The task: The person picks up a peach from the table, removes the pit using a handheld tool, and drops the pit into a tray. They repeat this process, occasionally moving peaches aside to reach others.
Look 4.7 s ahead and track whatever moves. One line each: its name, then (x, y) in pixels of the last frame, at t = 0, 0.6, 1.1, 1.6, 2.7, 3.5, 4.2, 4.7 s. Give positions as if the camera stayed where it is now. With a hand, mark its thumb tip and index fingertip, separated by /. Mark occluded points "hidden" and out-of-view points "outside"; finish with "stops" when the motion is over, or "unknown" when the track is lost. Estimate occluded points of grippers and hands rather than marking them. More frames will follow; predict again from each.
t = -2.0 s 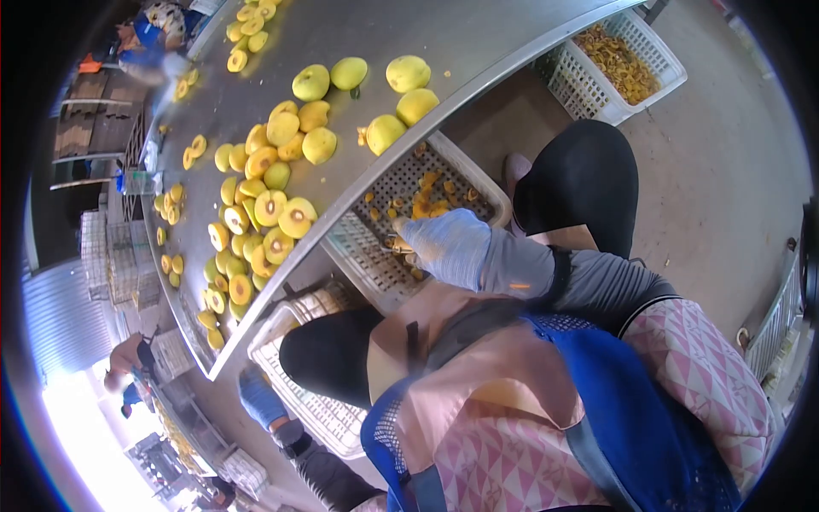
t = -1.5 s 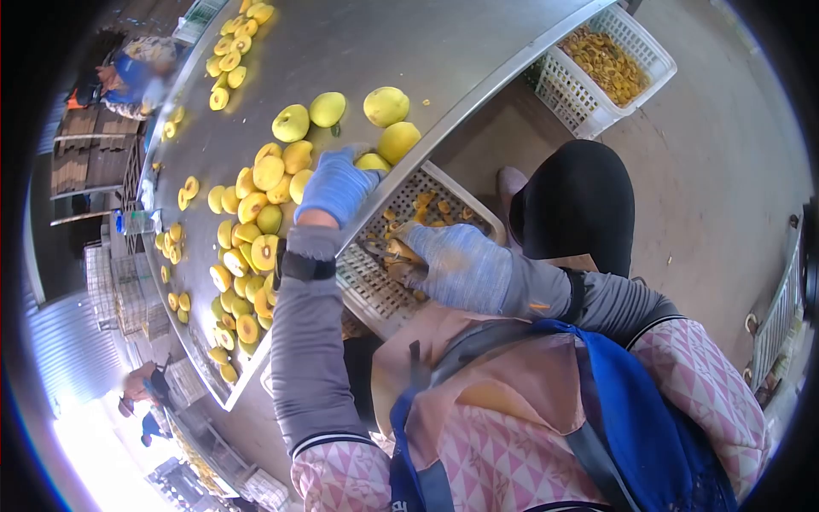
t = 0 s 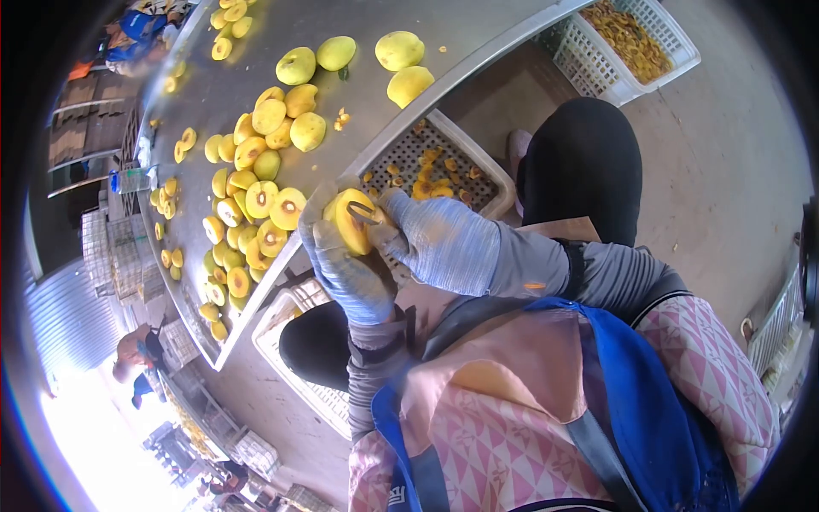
metal pitting tool with wooden handle: (371, 216) (386, 242) (388, 241) (389, 242) (393, 246) (390, 243) (382, 250) (377, 256)
yellow peach half: (352, 220) (366, 239) (368, 233) (370, 234) (372, 239) (369, 231) (366, 240) (357, 243)
left hand: (316, 222)/(328, 186) (321, 217)/(366, 203) (324, 216)/(367, 202) (325, 219)/(371, 203) (333, 225)/(367, 208) (323, 216)/(369, 199) (322, 220)/(366, 212) (319, 226)/(350, 217)
right hand: (377, 234)/(390, 211) (389, 267)/(396, 242) (388, 265)/(393, 234) (389, 265)/(395, 234) (391, 271)/(392, 247) (384, 263)/(383, 247) (383, 269)/(392, 265) (388, 272)/(396, 255)

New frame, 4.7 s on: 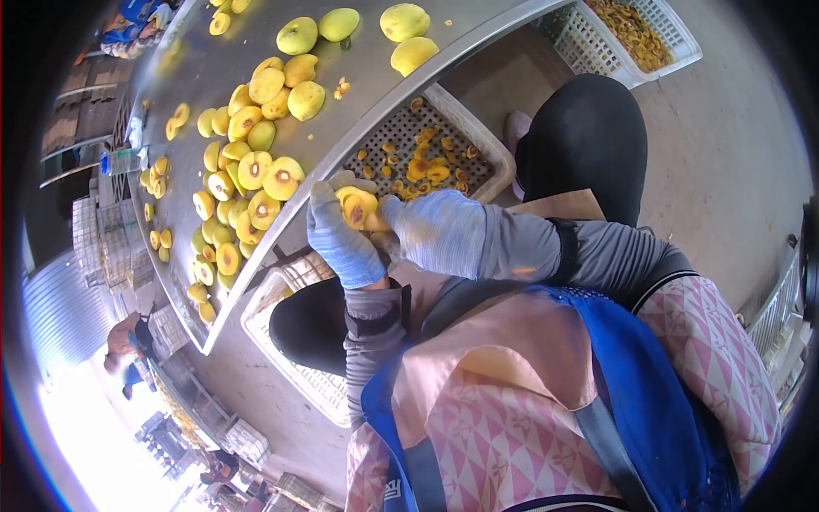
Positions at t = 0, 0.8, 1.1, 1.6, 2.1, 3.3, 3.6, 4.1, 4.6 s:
metal pitting tool with wooden handle: (376, 223) (379, 208) (385, 213) (390, 210) (415, 148) (370, 200) (374, 185) (384, 182) (377, 204)
yellow peach half: (356, 207) (282, 272) (248, 353) hidden hidden hidden hidden hidden hidden
yellow peach half: (413, 56) (413, 56) (413, 56) (413, 56) (413, 56) (345, 198) (349, 208) (373, 221) (347, 204)
left hand: (316, 189)/(349, 181) (225, 272)/(252, 244) (216, 347)/(227, 340) (373, 210)/(363, 198) (358, 104)/(364, 68) (286, 198)/(334, 158) (288, 200)/(340, 163) (321, 202)/(377, 177) (294, 200)/(339, 168)
right hand: (387, 239)/(396, 222) (387, 231)/(395, 208) (385, 232)/(395, 207) (413, 218)/(403, 199) (421, 172)/(424, 146) (376, 219)/(375, 188) (375, 212)/(371, 169) (381, 213)/(382, 177) (387, 238)/(396, 208)

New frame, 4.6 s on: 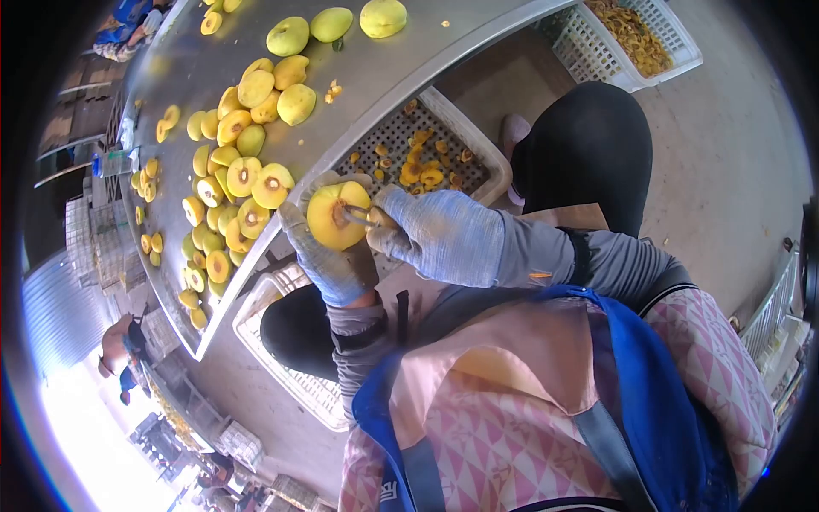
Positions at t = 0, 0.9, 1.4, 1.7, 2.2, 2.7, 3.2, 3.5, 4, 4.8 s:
metal pitting tool with wooden handle: (369, 218) (373, 223) (376, 220) (380, 224) (368, 230) (377, 203) (397, 187) (415, 168) (408, 177) (397, 177)
yellow peach half: (338, 215) (351, 217) (357, 207) (365, 208) (360, 208) (280, 288) hidden hidden hidden hidden
yellow-green peach half: (383, 18) (383, 18) (383, 18) (383, 18) (383, 18) (383, 18) (383, 18) (387, 8) (344, 72) (379, 76)
yellow peach half: (256, 87) (256, 87) (256, 87) (256, 87) (256, 87) (256, 87) (256, 87) (256, 87) (256, 87) (234, 89)
left hand: (282, 213)/(329, 178) (288, 203)/(343, 182) (309, 195)/(350, 177) (330, 191)/(348, 180) (331, 199)/(339, 185) (243, 295)/(252, 266) (283, 118)/(263, 82) (392, 19)/outside (319, 67)/(348, 49) (266, 104)/(267, 83)
right hand: (379, 255)/(388, 221) (379, 249)/(383, 214) (377, 238)/(389, 214) (382, 246)/(393, 230) (378, 241)/(381, 231) (398, 235)/(392, 215) (415, 214)/(418, 190) (422, 184)/(423, 167) (419, 204)/(428, 177) (408, 200)/(419, 172)

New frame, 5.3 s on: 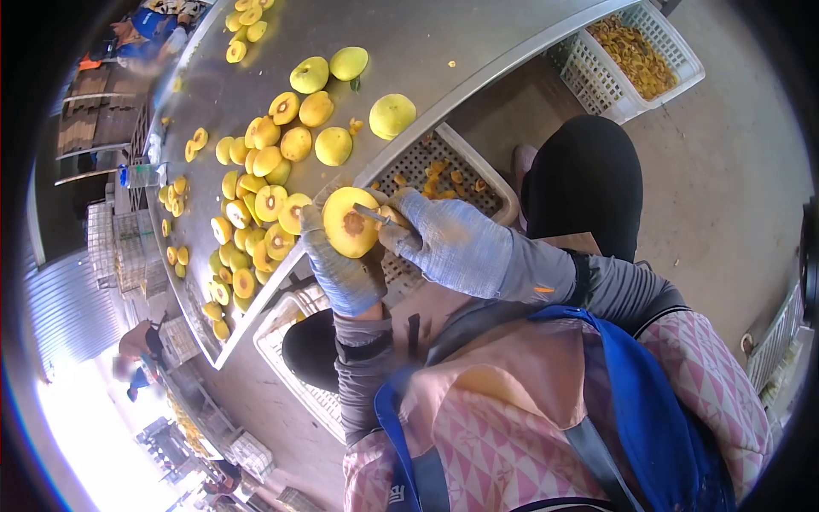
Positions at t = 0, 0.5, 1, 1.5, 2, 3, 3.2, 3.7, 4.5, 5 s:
metal pitting tool with wooden handle: (380, 216) (383, 223) (390, 229) (386, 246) (394, 242) (411, 253) (413, 250) (398, 235) (409, 246) (417, 203)
yellow peach half: (351, 221) (360, 222) (374, 217) (375, 226) (380, 223) (389, 228) (380, 232) (256, 351) hidden hidden
left hand: (297, 215)/(331, 187) (317, 209)/(348, 190) (328, 207)/(360, 191) (348, 224)/(356, 201) (349, 218)/(362, 201) (359, 220)/(371, 205) (337, 224)/(361, 205) (242, 344)/(244, 331) (391, 262)/(378, 241) (340, 153)/(322, 126)
right hand: (389, 243)/(395, 209) (396, 253)/(399, 220) (398, 252)/(405, 224) (396, 258)/(403, 268) (399, 247)/(397, 231) (412, 249)/(409, 257) (406, 241)/(408, 258) (416, 250)/(407, 220) (424, 261)/(421, 233) (424, 227)/(430, 194)

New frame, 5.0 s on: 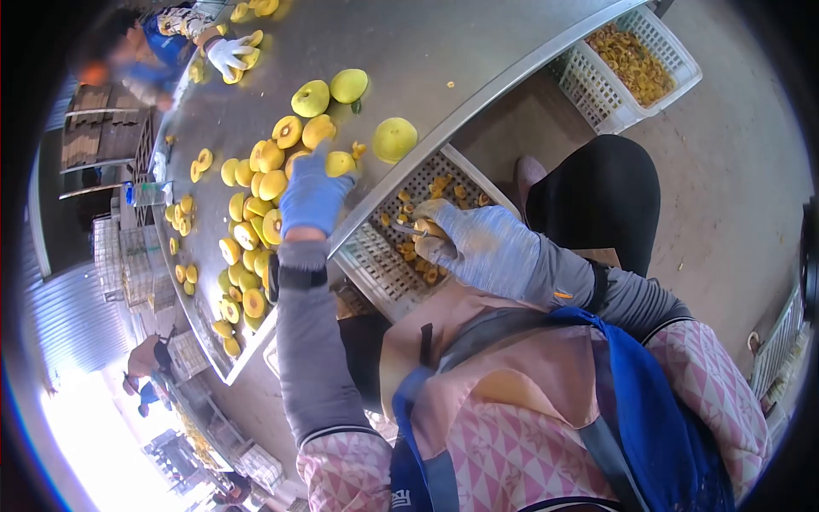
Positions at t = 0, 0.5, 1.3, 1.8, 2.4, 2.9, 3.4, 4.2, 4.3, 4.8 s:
metal pitting tool with wooden handle: (421, 229) (399, 233) (398, 282) (393, 255) (401, 269) (403, 274) (393, 261) (398, 265) (398, 267) (396, 279)
yellow peach half: (339, 165) (361, 231) (362, 251) (368, 254) (376, 263) (380, 268) (374, 252) (380, 255) (381, 253) (352, 293)
left hand: (344, 178)/(325, 152) (321, 217)/(352, 193) (321, 244)/(352, 221) (332, 262)/(350, 227) (333, 254)/(366, 231) (335, 251)/(377, 237) (339, 251)/(365, 223) (365, 248)/(362, 232) (359, 250)/(366, 231) (305, 294)/(335, 265)
right hand: (428, 253)/(433, 220) (406, 259)/(419, 230) (403, 309)/(397, 269) (393, 280)/(406, 253) (399, 292)/(408, 262) (401, 297)/(410, 273) (391, 281)/(399, 285) (401, 285)/(414, 272) (402, 283)/(416, 267) (396, 291)/(400, 279)

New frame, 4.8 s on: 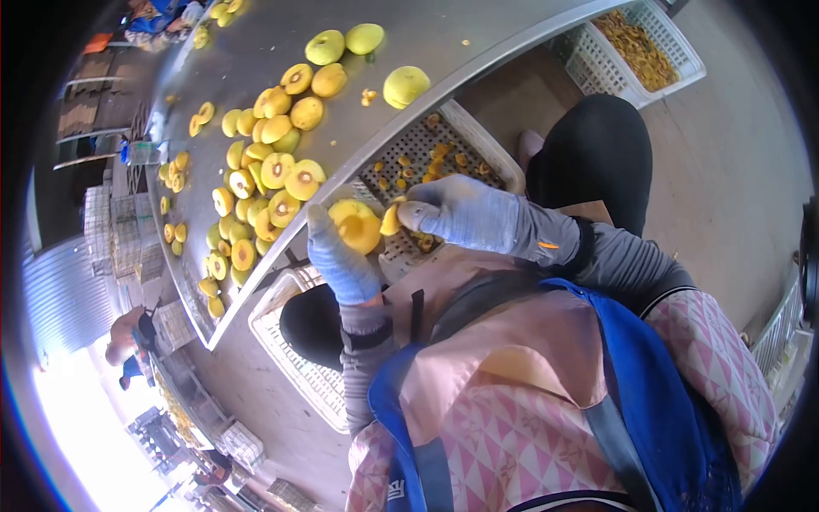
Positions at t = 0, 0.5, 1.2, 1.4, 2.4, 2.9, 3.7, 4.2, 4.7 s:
metal pitting tool with wooden handle: (403, 211) (414, 205) (424, 172) (427, 171) (400, 195) (401, 203) (402, 206) stops
orange-yellow peach half: (307, 113) (307, 113) (404, 156) (383, 156) (379, 192) (383, 194) (387, 191) (388, 196) (394, 192)
left hand: (305, 218)/(338, 196) (250, 277)/(238, 269) (400, 168)/(401, 124) (395, 173)/(382, 133) (331, 177)/(364, 157) (344, 170)/(385, 160) (349, 175)/(377, 164) (383, 183)/(378, 174) (364, 177)/(386, 169)
right hand: (403, 219)/(406, 215) (425, 209)/(425, 194) (437, 184)/(440, 174) (441, 180)/(444, 166) (407, 216)/(416, 183) (413, 219)/(419, 194) (406, 219)/(412, 213) (407, 227)/(416, 219) (411, 215)/(409, 207)

